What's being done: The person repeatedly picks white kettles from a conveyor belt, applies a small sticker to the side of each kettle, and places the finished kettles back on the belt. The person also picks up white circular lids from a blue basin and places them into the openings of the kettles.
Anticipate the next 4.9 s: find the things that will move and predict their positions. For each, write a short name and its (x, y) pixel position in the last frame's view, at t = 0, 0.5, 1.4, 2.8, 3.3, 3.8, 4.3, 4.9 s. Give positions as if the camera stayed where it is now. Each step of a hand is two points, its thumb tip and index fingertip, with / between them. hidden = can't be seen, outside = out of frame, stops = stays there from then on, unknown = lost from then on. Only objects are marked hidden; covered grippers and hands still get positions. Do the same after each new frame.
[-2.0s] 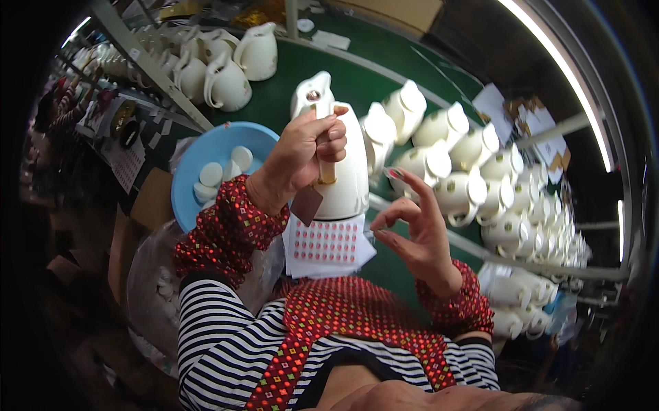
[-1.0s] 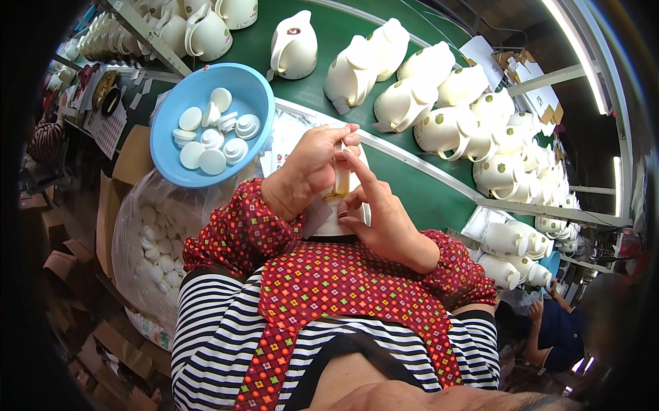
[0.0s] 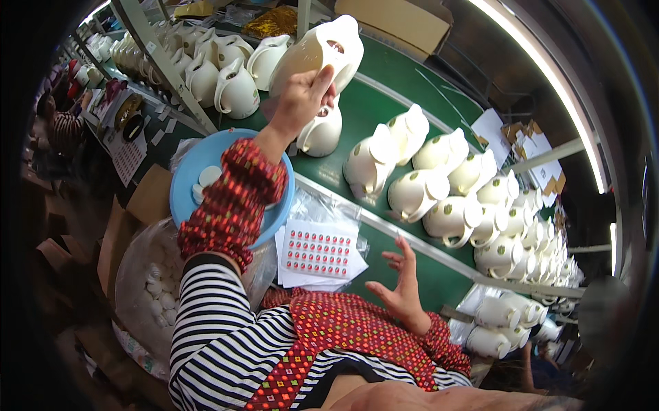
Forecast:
white kettle: (319, 60) (321, 74) (322, 84) stops
white kettle: (237, 90) (237, 90) (243, 83) (326, 271) (292, 157) (275, 98) (280, 106) (280, 106)
sheet of red and green stickers: (318, 253) (318, 253) (318, 253) (318, 253) (318, 253) (318, 253) (308, 248) (357, 269)
left hand: (329, 68)/(334, 96) (311, 69)/(319, 93) (242, 80)/(243, 83) (329, 216)/(335, 217) (280, 162)/(293, 175) (262, 91)/(269, 106) (274, 161)/(270, 148) (312, 253)/(316, 232)
right hand: (365, 287)/(401, 238) (361, 265)/(384, 225) (355, 256)/(358, 233) (323, 299)/(335, 273) (346, 280)/(373, 236) (330, 258)/(337, 233) (339, 245)/(345, 224) (396, 266)/(394, 252)

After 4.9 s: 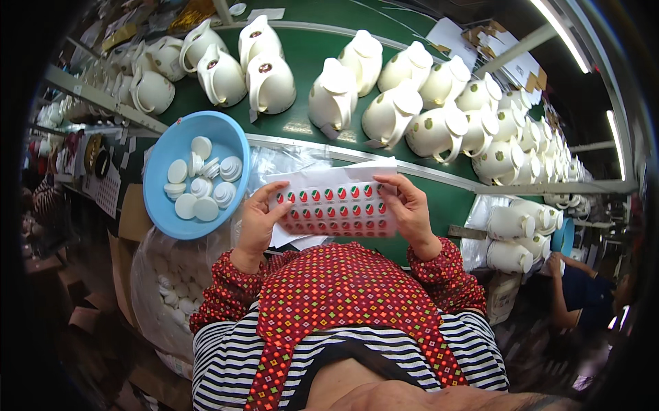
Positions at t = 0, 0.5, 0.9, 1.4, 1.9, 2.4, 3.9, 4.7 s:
sheet of red and green stickers: (336, 208) (348, 233) (348, 238) (328, 235) (321, 248) (318, 251) (337, 223) (331, 227)
left hand: (290, 205)/(288, 183) (294, 236)/(290, 213) (296, 236)/(284, 234) (285, 229)/(286, 221) (306, 234)/(300, 223) (295, 229)/(301, 227) (277, 204)/(286, 209) (278, 206)/(282, 212)
right hand: (381, 195)/(374, 179) (388, 231)/(383, 211) (385, 224)/(384, 212) (381, 220)/(382, 206) (320, 236)/(322, 228) (319, 233)/(318, 227) (318, 216)/(312, 208) (324, 208)/(314, 179)

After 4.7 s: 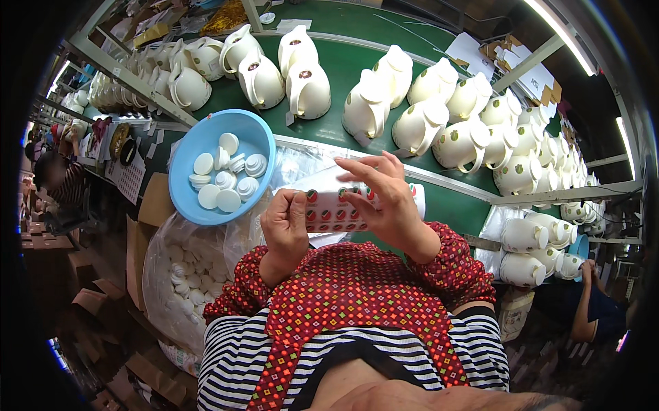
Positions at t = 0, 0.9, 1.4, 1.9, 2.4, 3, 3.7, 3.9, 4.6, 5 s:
white kettle: (239, 50) (239, 50) (239, 50) (239, 50) (239, 50) (230, 43) (337, 209) (340, 214) (338, 219) (337, 210)
sheet of red and green stickers: (352, 207) (348, 204) (347, 202) (336, 201) stops
left hand: (302, 194)/(305, 202) (293, 186)/(299, 195) (293, 183)/(299, 191) (313, 184)/(311, 184) (228, 72)/(213, 69) (226, 40)/(228, 43) (324, 151)/(332, 149) (335, 153)/(344, 153) (333, 156)/(343, 155) (324, 154)/(333, 151)
right hand: (347, 199)/(339, 167) (367, 197)/(385, 149) (366, 191)/(359, 150) (354, 185)/(362, 133) (355, 159)/(359, 103) (346, 152)/(352, 97) (343, 227)/(344, 164) (346, 242)/(343, 189) (342, 240)/(326, 216) (334, 237)/(351, 169)

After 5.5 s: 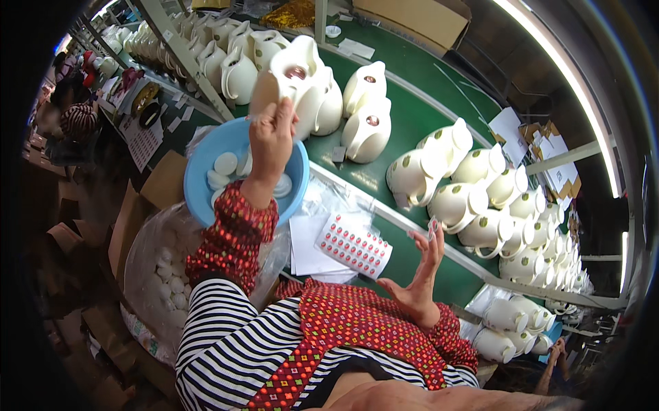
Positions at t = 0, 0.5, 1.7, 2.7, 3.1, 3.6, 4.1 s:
white kettle: (291, 87) (316, 48) (331, 66) stops
white kettle: (239, 78) (239, 78) (283, 83) (353, 270) (355, 268) (350, 149) (428, 86)
left hand: (286, 100)/(294, 122) (308, 44)/(318, 56) (275, 71)/(281, 70) (364, 219)/(373, 218) (364, 220)/(373, 218) (353, 163)/(362, 182) (440, 100)/(442, 109)
right hand: (375, 281)/(434, 232) (373, 246)/(413, 204) (386, 232)/(425, 179) (355, 301)/(364, 263) (352, 293)/(382, 249) (372, 285)/(427, 235) (401, 264)/(441, 230)

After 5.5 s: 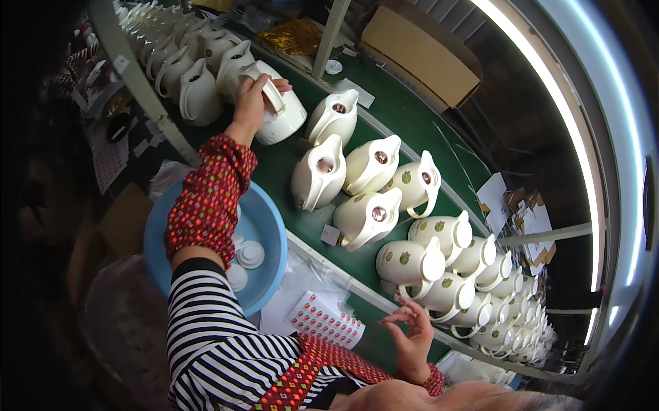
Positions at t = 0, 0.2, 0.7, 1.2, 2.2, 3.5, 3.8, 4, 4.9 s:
white kettle: (272, 104) (284, 157) (337, 377) (333, 383) (280, 107) (286, 129) stops
white kettle: (234, 68) (234, 68) (234, 68) (234, 68) (234, 68) (256, 67) (265, 165) (316, 316) (315, 384)
left hand: (266, 75)/(273, 76) (272, 110)/(287, 113) (354, 327)/(355, 329) (358, 332)/(357, 337) (266, 101)/(276, 125) (250, 77)/(248, 82) (277, 165)/(286, 145) (292, 258)/(309, 251) (329, 320)/(338, 315)
right hand: (386, 325)/(403, 300) (387, 339)/(408, 305) (349, 404)/(367, 378) (337, 406)/(346, 393) (359, 360)/(402, 321) (351, 320)/(355, 313) (354, 333)/(359, 327) (329, 363)/(333, 356) (308, 389)/(324, 368)

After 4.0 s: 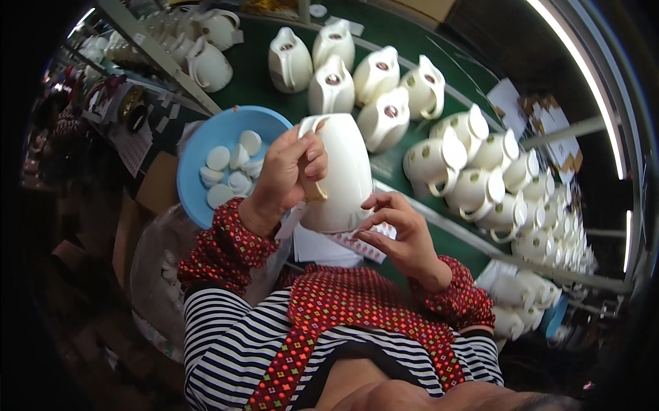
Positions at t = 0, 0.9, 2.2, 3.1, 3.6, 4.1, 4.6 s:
white kettle: (335, 173) (349, 262) (255, 41) hidden hidden (265, 53) (265, 53)
white round lid: hidden hidden hidden (253, 141) (252, 140) (355, 136) (366, 137)
left hand: (309, 133)/(323, 127) (358, 202)/(366, 199) (251, 46)/(263, 56) (263, 171)/(265, 149) (260, 155)/(261, 142) (374, 164)/(365, 147) (387, 160)/(373, 152)
right hand: (361, 240)/(363, 231) (348, 288)/(360, 258) (369, 230)/(381, 204) (276, 183)/(278, 173) (388, 123)/(404, 98) (399, 131)/(396, 95) (409, 129)/(396, 94)

